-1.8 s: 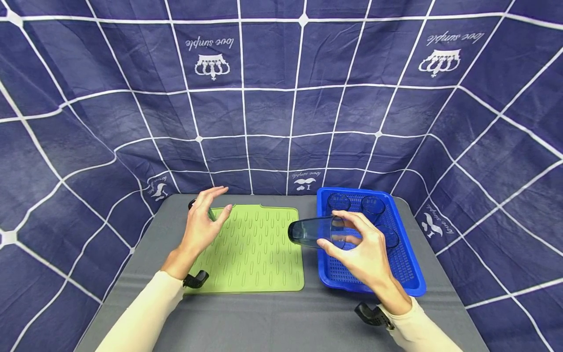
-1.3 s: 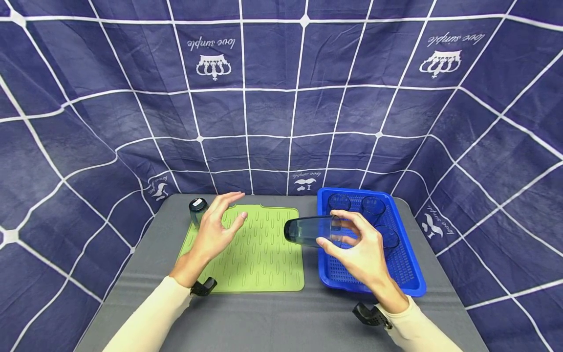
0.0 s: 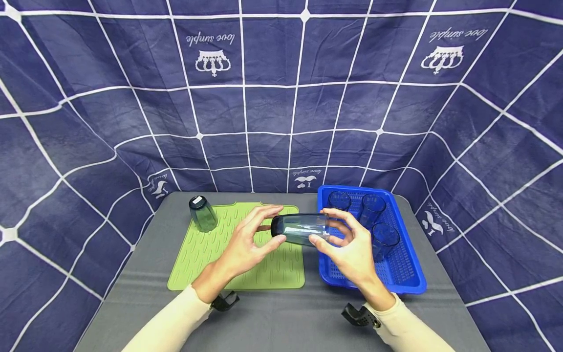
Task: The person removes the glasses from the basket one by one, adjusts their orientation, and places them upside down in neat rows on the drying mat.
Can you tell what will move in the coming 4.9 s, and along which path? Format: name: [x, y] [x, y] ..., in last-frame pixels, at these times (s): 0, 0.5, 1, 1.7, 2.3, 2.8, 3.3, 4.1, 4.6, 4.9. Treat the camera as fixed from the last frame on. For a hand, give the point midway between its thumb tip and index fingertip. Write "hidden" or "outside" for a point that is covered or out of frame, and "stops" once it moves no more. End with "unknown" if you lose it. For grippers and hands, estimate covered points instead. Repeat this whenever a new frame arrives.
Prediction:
translucent blue-gray drinking glass: [300, 229] [295, 230] [293, 231] [292, 233] [291, 234] [289, 235] [287, 234] [286, 236] stops
left hand: [280, 225] [287, 230] [286, 230] [285, 233] [284, 234] [280, 232] [276, 229] [285, 232] [289, 235] [290, 237]
right hand: [315, 227] [312, 229] [310, 230] [309, 231] [308, 235] [305, 238] [300, 244] [292, 247] [289, 251] [288, 252]

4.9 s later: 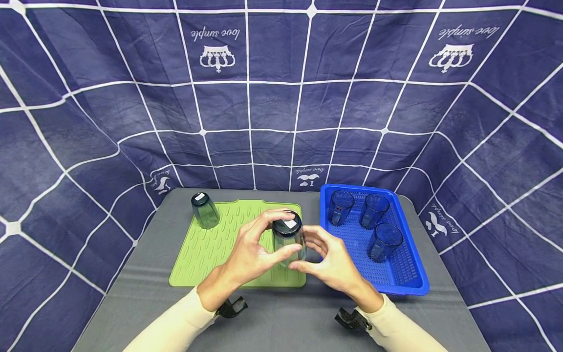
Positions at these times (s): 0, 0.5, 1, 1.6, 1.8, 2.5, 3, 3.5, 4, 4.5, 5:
translucent blue-gray drinking glass: [289, 239] [289, 239] [287, 238] [282, 235] [280, 233] [272, 227] [266, 223] [260, 218] [255, 214] [251, 211] [248, 208]
left hand: [293, 236] [293, 237] [290, 235] [283, 231] [281, 229] [272, 222] [266, 216] [260, 210] [254, 205] [249, 201] [246, 197]
right hand: [291, 251] [290, 250] [292, 249] [297, 244] [299, 242] [311, 233] [322, 222] [331, 212] [335, 204] [335, 198] [337, 194]

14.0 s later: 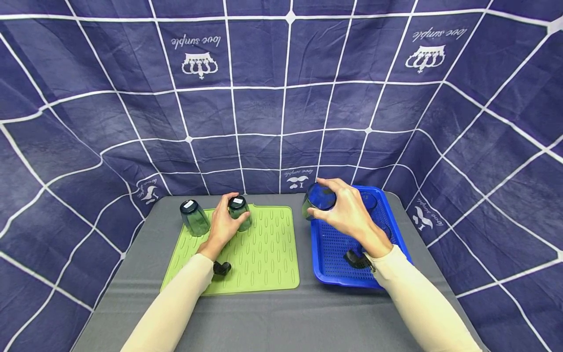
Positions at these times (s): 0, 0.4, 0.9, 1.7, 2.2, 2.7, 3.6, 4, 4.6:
translucent blue-gray drinking glass: [318, 201] [312, 203] [307, 206] [304, 208] [301, 208] [298, 208] stops
left hand: [238, 204] [238, 204] [237, 205] [238, 206] [240, 205] [242, 205] [252, 208] [256, 210] [263, 215]
right hand: [310, 195] [305, 197] [300, 200] [298, 203] [298, 203] [294, 205] [295, 204] stops

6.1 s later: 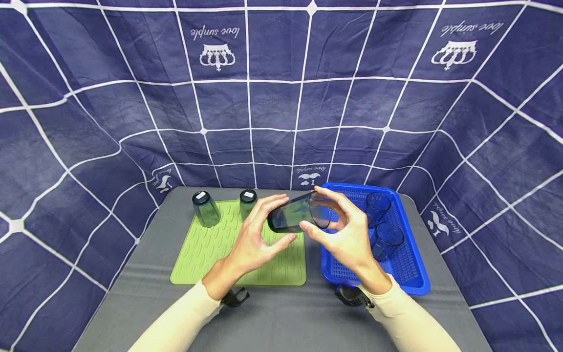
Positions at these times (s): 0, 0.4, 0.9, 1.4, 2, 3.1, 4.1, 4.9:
translucent blue-gray drinking glass: [299, 213] [296, 214] [295, 214] [294, 215] [291, 215] [285, 218] stops
left hand: [288, 220] [286, 220] [285, 221] [285, 221] [283, 221] [273, 218] [267, 214] [269, 215]
right hand: [307, 209] [304, 210] [305, 209] [307, 208] [308, 209] [305, 217] [299, 226] [295, 234]

